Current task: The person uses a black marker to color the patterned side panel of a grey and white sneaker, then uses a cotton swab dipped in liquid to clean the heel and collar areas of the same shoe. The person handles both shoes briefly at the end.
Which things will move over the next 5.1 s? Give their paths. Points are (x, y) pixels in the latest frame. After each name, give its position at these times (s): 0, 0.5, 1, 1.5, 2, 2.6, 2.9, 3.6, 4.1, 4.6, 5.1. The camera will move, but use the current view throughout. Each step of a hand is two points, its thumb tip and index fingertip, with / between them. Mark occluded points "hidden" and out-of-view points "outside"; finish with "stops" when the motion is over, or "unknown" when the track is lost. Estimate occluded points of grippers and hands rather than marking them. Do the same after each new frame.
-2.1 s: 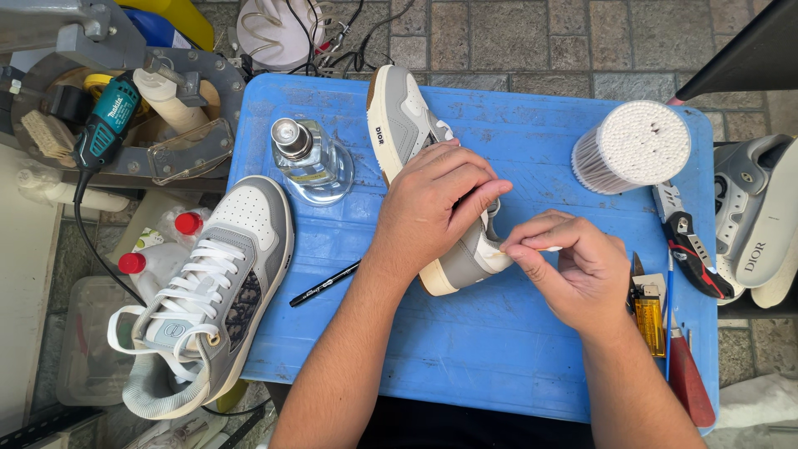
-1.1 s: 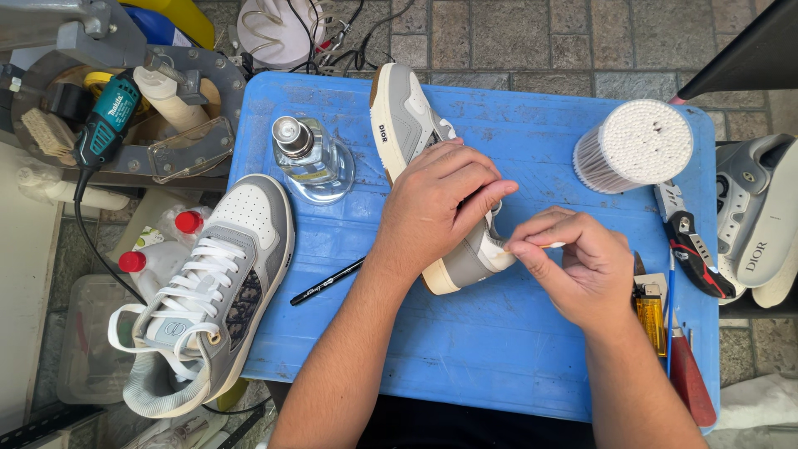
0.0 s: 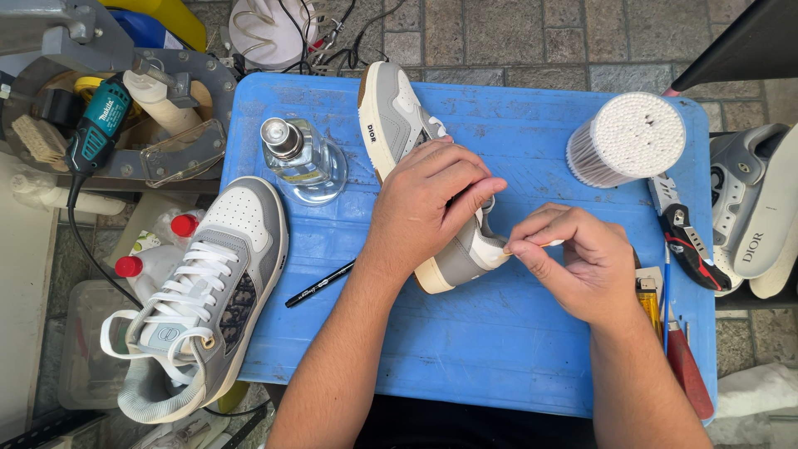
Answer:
grey and white sneaker: (424, 178) (423, 178) (422, 179) (424, 185) (445, 208) (450, 209) (454, 208) (465, 178) (458, 190) stops
cotton swab: (534, 247) (528, 251) (538, 244) (550, 275) (565, 284) (524, 285) (527, 276) (527, 251) (538, 193) (469, 317) (469, 317)
left hand: (501, 188)/(485, 181) (501, 187)/(484, 181) (495, 179)/(480, 179) (487, 216)/(472, 215) (314, 183)/(392, 218) (332, 206)/(410, 226) (357, 216)/(423, 229) (459, 226)/(448, 233) (74, 332)/(59, 307) (181, 343)/(172, 277) (190, 336)/(181, 263)
right hand: (516, 250)/(534, 246) (514, 249)/(530, 244) (528, 241)/(545, 239) (546, 234)/(538, 253) (572, 238)/(549, 260) (543, 230)/(528, 256) (549, 219)/(532, 243) (561, 195)/(552, 212) (566, 186)/(562, 172) (512, 220)/(520, 194) (497, 237)/(502, 203)

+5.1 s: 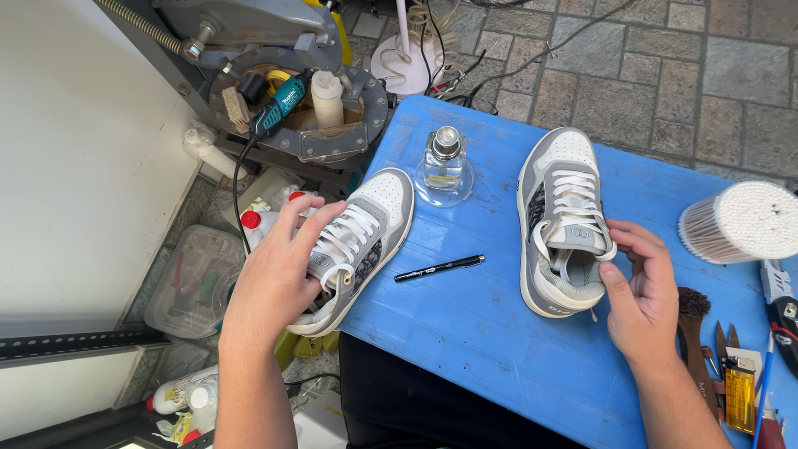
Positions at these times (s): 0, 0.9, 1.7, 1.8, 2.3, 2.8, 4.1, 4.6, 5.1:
grey and white sneaker: (565, 223) (565, 223) (565, 223) (565, 223) (545, 234) (533, 224) (530, 209) (529, 208) (331, 285)
grey and white sneaker: (353, 249) (355, 300) (721, 276) (705, 277) (647, 257) (620, 249) (622, 247) (603, 255) (389, 361)
left hand: (317, 273)/(339, 208) (287, 341)/(327, 299) (696, 345)/(742, 297) (644, 322)/(695, 274) (547, 248)/(560, 226) (540, 238)/(543, 219) (599, 288)/(551, 284) (568, 269)/(534, 267) (283, 409)/(271, 381)
right hand: (601, 265)/(616, 235) (592, 278)/(613, 248) outside/(699, 228) outside/(705, 223) (769, 257)/(657, 223) (702, 242)/(645, 218) (697, 254)/(677, 223) (723, 265)/(685, 230) (661, 322)/(657, 287)

